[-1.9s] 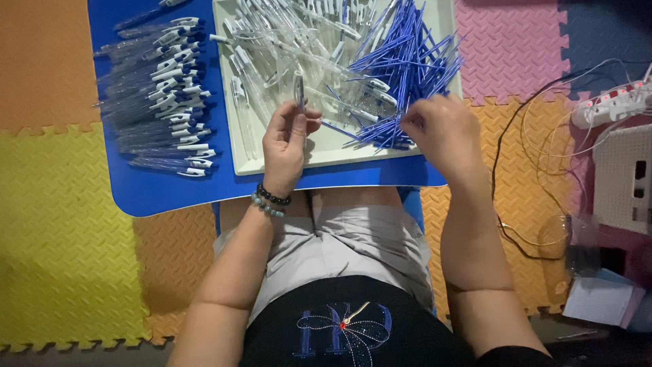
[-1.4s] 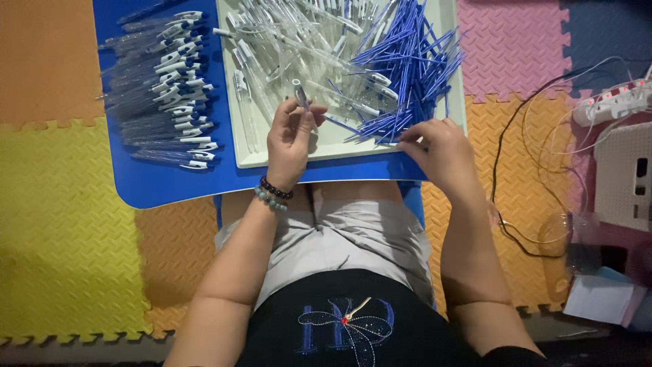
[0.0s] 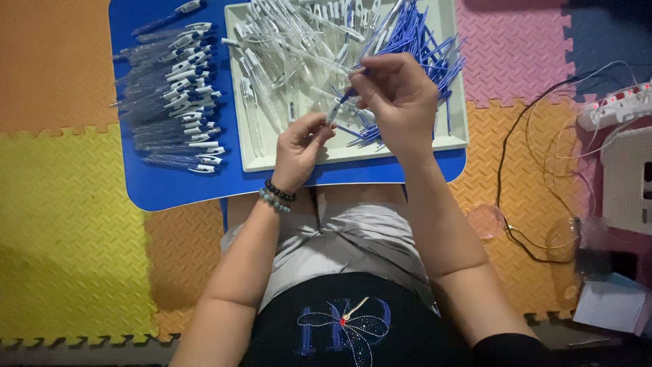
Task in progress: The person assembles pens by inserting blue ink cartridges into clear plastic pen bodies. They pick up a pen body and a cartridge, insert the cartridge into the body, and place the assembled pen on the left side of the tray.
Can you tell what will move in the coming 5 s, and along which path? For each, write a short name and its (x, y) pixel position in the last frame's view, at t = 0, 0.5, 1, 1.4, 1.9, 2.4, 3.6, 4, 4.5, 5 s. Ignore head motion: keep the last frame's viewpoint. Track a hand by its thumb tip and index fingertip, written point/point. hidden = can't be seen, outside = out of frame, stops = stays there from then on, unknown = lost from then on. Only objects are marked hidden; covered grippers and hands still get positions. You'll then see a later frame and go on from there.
clear pen body with white clip: (329, 120) (332, 120) (333, 116) (334, 117) (334, 117) (336, 118) (327, 106) (185, 112) hidden hidden
short blue pen plunger: (348, 93) (348, 95) (351, 93) (351, 93) (348, 96) (352, 99) (333, 84) (214, 103) hidden hidden
left hand: (330, 131)/(332, 118) (330, 132)/(334, 120) (328, 132)/(332, 117) (327, 131)/(332, 117) (327, 127)/(332, 116) (332, 130)/(333, 117) (321, 125)/(321, 106) (181, 127)/(192, 107) (167, 127)/(154, 103) (187, 118)/(178, 98)
right hand: (354, 78)/(363, 66) (351, 82)/(355, 70) (350, 85)/(357, 74) (355, 80)/(353, 80) (352, 91)/(347, 90) (353, 93)/(354, 100) (379, 94)/(376, 85) (395, 99)/(393, 93) (395, 104)/(391, 100) (342, 120)/(343, 122)

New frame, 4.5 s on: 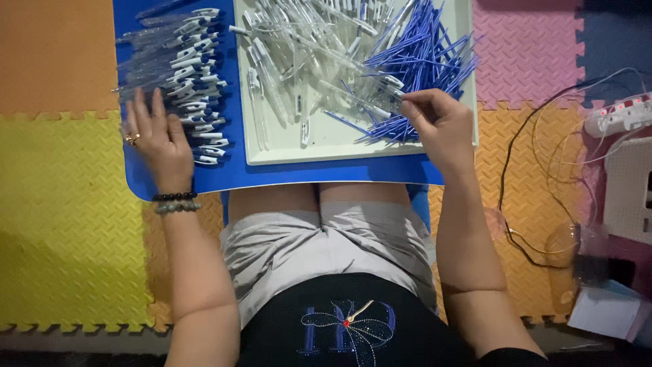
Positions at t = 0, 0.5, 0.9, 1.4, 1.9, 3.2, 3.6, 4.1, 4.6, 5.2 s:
clear pen body with white clip: (306, 118) (306, 118) (305, 122) (280, 121) (283, 100) (319, 119) (281, 101) (302, 95) stops
thin blue ink cartridge: (347, 122) (347, 122) (347, 122) (347, 122) (347, 122) (347, 122) (334, 125) (339, 113) (341, 115) (365, 102)
left hand: (170, 115)/(158, 89) (191, 106)/(183, 85) (316, 142)/(303, 126) (279, 135)/(274, 117) (287, 102)/(284, 86) (322, 123)/(320, 103) (294, 114)/(287, 98) (309, 105)/(303, 85) (311, 106)/(304, 87) (303, 105)/(305, 88)
right hand: (406, 102)/(403, 97) (350, 115)/(351, 118) (354, 112)/(356, 109) (379, 99)/(376, 89) (371, 102)/(375, 96) (368, 102)/(367, 101) (343, 125)/(348, 127) (343, 109)/(343, 110) (348, 115)/(349, 104) (382, 86)/(385, 78)

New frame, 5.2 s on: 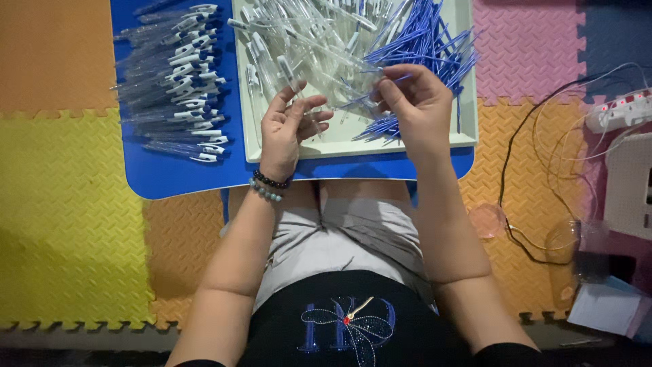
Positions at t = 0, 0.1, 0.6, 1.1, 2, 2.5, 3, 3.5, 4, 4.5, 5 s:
clear pen body with white clip: (301, 96) (299, 94) (305, 63) (308, 69) (330, 115) (318, 104) (310, 96) (318, 97) (324, 103) stops
thin blue ink cartridge: (364, 98) (372, 94) (395, 93) (400, 89) (377, 81) (319, 104) hidden hidden hidden hidden hidden
left hand: (302, 101)/(304, 84) (302, 99)/(304, 82) (302, 65)/(305, 37) (306, 72)/(304, 51) (329, 124)/(333, 109) (320, 116)/(320, 98) (317, 106)/(312, 90) (323, 107)/(320, 92) (328, 113)/(325, 98) stops
right hand: (382, 81)/(384, 74) (387, 79)/(389, 70) (406, 79)/(407, 71) (415, 73)/(413, 66) (390, 62)/(403, 45) (388, 69)/(385, 58) (442, 106)/(442, 101) (437, 115)/(444, 113) (425, 113)/(431, 113) (356, 113)/(357, 106) (348, 99)/(343, 92)

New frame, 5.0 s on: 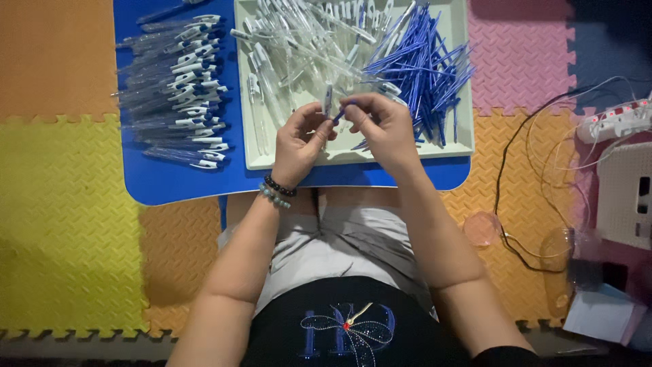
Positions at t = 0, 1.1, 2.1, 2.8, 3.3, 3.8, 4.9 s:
clear pen body with white clip: (326, 110) (329, 113) (335, 114) stops
short blue pen plunger: (340, 114) (367, 75) (363, 83) (361, 90) (360, 89) (357, 93) (358, 99)
right hand: (348, 108)/(344, 101) (376, 70)/(378, 54) (369, 79)/(368, 64) (360, 81)/(370, 71) (367, 80)/(358, 77) (359, 91)/(359, 89) (363, 97)/(361, 95)

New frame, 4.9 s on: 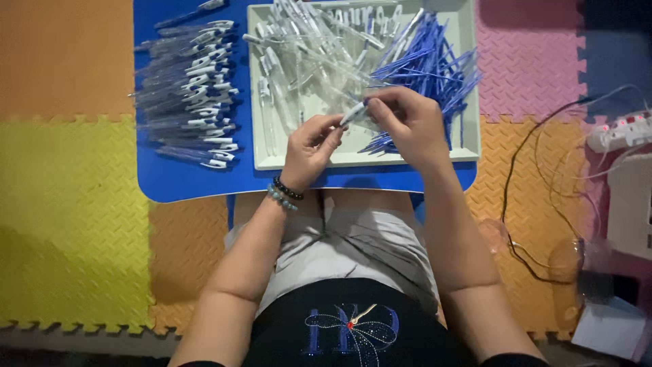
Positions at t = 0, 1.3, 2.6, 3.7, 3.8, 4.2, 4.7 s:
clear pen body with white clip: hidden hidden (354, 112) (355, 129) (355, 130) (333, 111) (322, 111)
thin blue ink cartridge: hidden hidden hidden hidden hidden (376, 126) (369, 112)
left hand: (341, 130)/(343, 116) (254, 135)/(259, 124) (334, 120)/(341, 110) (353, 137)/(355, 126) (354, 137)/(355, 126) (340, 127)/(338, 118) (334, 122)/(328, 119)
right hand: (370, 101)/(368, 99) (381, 126)/(382, 124) (415, 105)/(423, 100) (386, 116)/(392, 111) (387, 117)/(389, 113) (385, 129)/(390, 125) (380, 118)/(379, 117)

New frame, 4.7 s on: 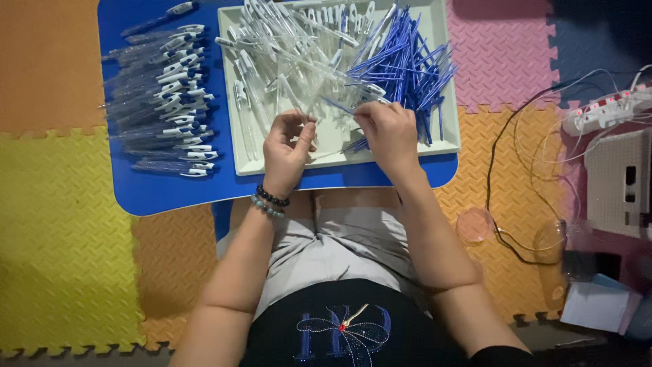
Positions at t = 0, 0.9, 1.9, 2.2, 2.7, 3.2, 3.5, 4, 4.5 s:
clear pen body with white clip: (300, 112) (332, 130) (336, 128) (326, 124) (308, 113) (313, 115) (323, 118) (331, 127) (334, 127)
thin blue ink cartridge: (347, 110) (407, 84) (344, 117) (326, 124) (309, 117) (314, 117) (323, 119) (330, 129) (332, 129)
short blue pen plunger: hidden hidden hidden hidden hidden (382, 132) (368, 84) (364, 84) (359, 91)
left hand: (312, 123)/(306, 120) (330, 143)/(332, 130) (338, 142)/(339, 134) (328, 136)/(330, 128) (314, 132)/(313, 113) (319, 135)/(319, 116) (325, 139)/(326, 120) (327, 144)/(331, 129) (327, 145)/(332, 128)
right hand: (359, 116)/(358, 115) (432, 72)/(425, 67) (349, 95)/(354, 93) (379, 84)/(381, 85) (396, 151)/(395, 143) (383, 144)/(381, 126) (358, 103)/(373, 78) (363, 80)/(374, 64) (355, 90)/(367, 75)

